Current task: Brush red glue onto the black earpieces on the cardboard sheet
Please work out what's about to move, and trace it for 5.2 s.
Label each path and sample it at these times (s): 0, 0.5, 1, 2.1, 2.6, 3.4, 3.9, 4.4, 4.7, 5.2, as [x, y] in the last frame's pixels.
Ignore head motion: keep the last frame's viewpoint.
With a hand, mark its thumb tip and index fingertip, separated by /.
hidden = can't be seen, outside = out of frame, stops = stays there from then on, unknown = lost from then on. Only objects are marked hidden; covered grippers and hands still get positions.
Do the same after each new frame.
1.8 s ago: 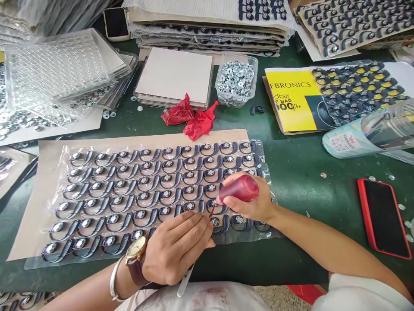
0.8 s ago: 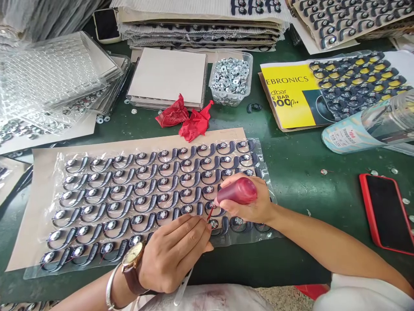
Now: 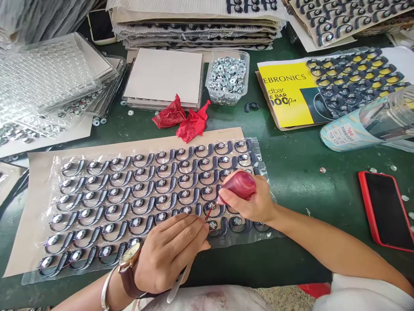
red glue squeeze bottle: [238, 186] [239, 188] [242, 183] [225, 171] [227, 168] [228, 168] [233, 166] [232, 167] [230, 170] [232, 152]
thin white-handled brush: [186, 265] [181, 259] [176, 248] [187, 245] [187, 243] [186, 242] [181, 238] [178, 234] [174, 225] [177, 232]
left hand: [204, 241]/[210, 231] [200, 235]/[211, 229] [194, 228]/[208, 224] [202, 222]/[206, 212] [201, 222]/[206, 212] [202, 221]/[206, 211] [199, 217]/[204, 208] [197, 213]/[205, 206] [191, 208]/[203, 204] [194, 213]/[202, 204]
right hand: [220, 192]/[224, 194] [219, 196]/[224, 193] [226, 198]/[227, 190] [207, 183]/[212, 175] [209, 179]/[214, 170] [210, 177]/[216, 172] [215, 172]/[219, 174] [214, 173]/[220, 174] [212, 179]/[217, 177] [216, 166]/[219, 166]

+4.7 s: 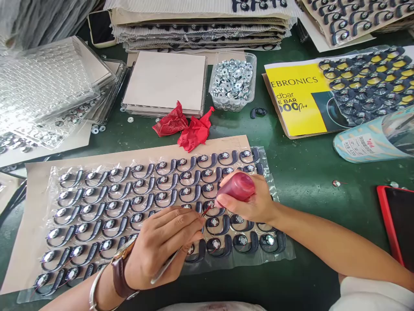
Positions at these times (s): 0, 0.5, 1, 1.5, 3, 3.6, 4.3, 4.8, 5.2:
red glue squeeze bottle: [237, 187] [239, 171] [232, 167] [228, 170] [237, 165] [230, 175] [227, 148] stops
thin white-handled brush: [175, 255] [178, 263] [186, 247] [189, 245] [181, 235] [169, 192] [185, 207] [193, 219] [192, 219]
left hand: [194, 232]/[207, 227] [197, 238]/[206, 227] [199, 226]/[206, 212] [202, 226]/[209, 213] [198, 216]/[207, 206] [189, 189]/[198, 192] [196, 203]/[204, 191] [200, 207]/[207, 195] [203, 206]/[207, 194]
right hand: [216, 199]/[222, 194] [221, 188]/[225, 186] [213, 177]/[218, 168] [208, 183]/[215, 175] [216, 170]/[221, 174] [209, 191]/[217, 179] [210, 156]/[214, 161] [207, 157]/[212, 158] [210, 152]/[214, 157]

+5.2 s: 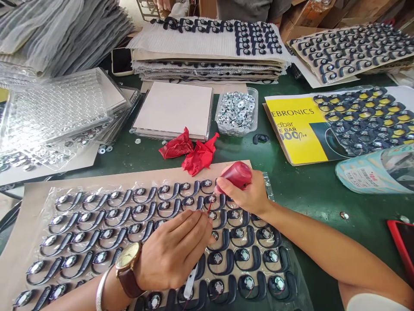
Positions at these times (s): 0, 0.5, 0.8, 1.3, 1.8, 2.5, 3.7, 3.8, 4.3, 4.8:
red glue squeeze bottle: [235, 176] [237, 176] [237, 175] [237, 183] [230, 157] [225, 158] [227, 157] stops
thin white-handled brush: [197, 257] [190, 249] [187, 245] [176, 221] [184, 226] [204, 222] [204, 223] [204, 223] [195, 219] [186, 216]
left hand: [209, 241]/[213, 226] [206, 237]/[213, 224] [200, 229]/[213, 220] [194, 212]/[206, 211] [195, 213]/[205, 200] [209, 218]/[214, 205] [211, 215]/[215, 203] [211, 215]/[214, 203] [206, 211]/[211, 200] [197, 203]/[207, 196]
right hand: [218, 181]/[221, 185] [221, 178]/[224, 190] [221, 179]/[225, 190] [219, 191]/[224, 186] [222, 164]/[221, 170] [210, 162]/[213, 166] [212, 160]/[216, 165] [211, 161]/[216, 166] [213, 158]/[218, 169] [213, 160]/[218, 171]

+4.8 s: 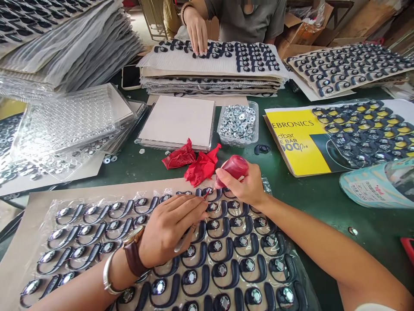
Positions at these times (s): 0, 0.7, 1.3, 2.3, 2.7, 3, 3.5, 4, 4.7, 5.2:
red glue squeeze bottle: [232, 169] [282, 166] [341, 219] [239, 177] [261, 221] [252, 294] outside outside [248, 304] [246, 299]
thin white-handled brush: [188, 230] [169, 239] [155, 248] outside hidden outside outside outside outside outside
cardboard sheet with black earpieces: [143, 244] [143, 244] [144, 254] [106, 273] [94, 283] [104, 270] stops
left hand: [200, 216]/[210, 209] [185, 226]/[199, 220] [135, 236]/[172, 218] [77, 260]/[109, 238] unknown
right hand: [217, 172]/[221, 182] [293, 158]/[269, 167] [364, 202]/[334, 207] [236, 175]/[227, 175] [255, 214]/[242, 210] [241, 291]/[237, 287] outside outside outside outside/[231, 310]

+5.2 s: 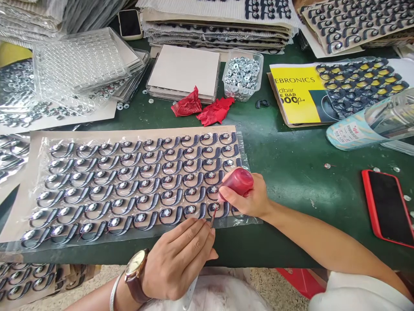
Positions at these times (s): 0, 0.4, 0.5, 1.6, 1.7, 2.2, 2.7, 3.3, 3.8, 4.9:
red glue squeeze bottle: [237, 183] [237, 182] [237, 183] [236, 196] [241, 177] [233, 171] [233, 170] [237, 165] stops
thin white-handled brush: [197, 266] [197, 265] [196, 265] [179, 223] [180, 228] [192, 236] [193, 235] [193, 230] [193, 230] [183, 212]
left hand: [211, 249]/[214, 235] [211, 246]/[215, 234] [211, 245]/[215, 233] [195, 216]/[207, 217] [196, 220]/[208, 219] [207, 221]/[212, 210] [206, 220]/[211, 208] [207, 214]/[212, 204] [207, 215]/[212, 206] [197, 202]/[210, 197]
right hand: [220, 190]/[226, 192] [219, 189]/[227, 196] [220, 188]/[228, 198] [218, 212]/[225, 196] [221, 197]/[227, 191] [215, 182]/[220, 174] [214, 179]/[221, 173] [219, 171]/[224, 169] [220, 169]/[224, 170] [221, 172]/[226, 177]

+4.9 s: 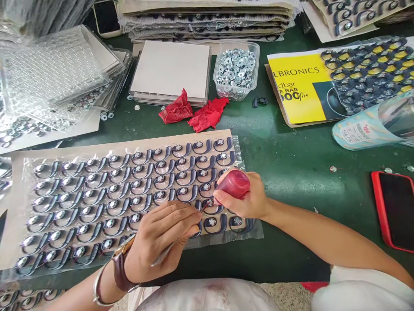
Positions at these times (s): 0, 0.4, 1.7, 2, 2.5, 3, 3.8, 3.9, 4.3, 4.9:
red glue squeeze bottle: [233, 185] [233, 191] [220, 165] [224, 163] [224, 161] [224, 160] [223, 166] [222, 168] [246, 159] [275, 148]
thin white-handled brush: [173, 244] [168, 225] [187, 243] [185, 241] [185, 240] [183, 239] [168, 217] [164, 214] [133, 233] [200, 223]
left hand: [190, 226]/[203, 221] [185, 217]/[198, 215] [199, 224]/[204, 213] [199, 223]/[204, 212] [198, 222]/[204, 210] [198, 220]/[203, 209] [185, 204]/[198, 199] [184, 201]/[196, 197] [159, 209]/[177, 199] [202, 213]/[204, 201]
right hand: [214, 193]/[220, 195] [214, 204]/[221, 193] [203, 178]/[209, 171] [206, 174]/[212, 167] [206, 169]/[213, 168] [206, 168]/[214, 172] [204, 178]/[211, 177] [203, 181]/[210, 176] [275, 142]/[269, 146] [226, 189]/[222, 192]

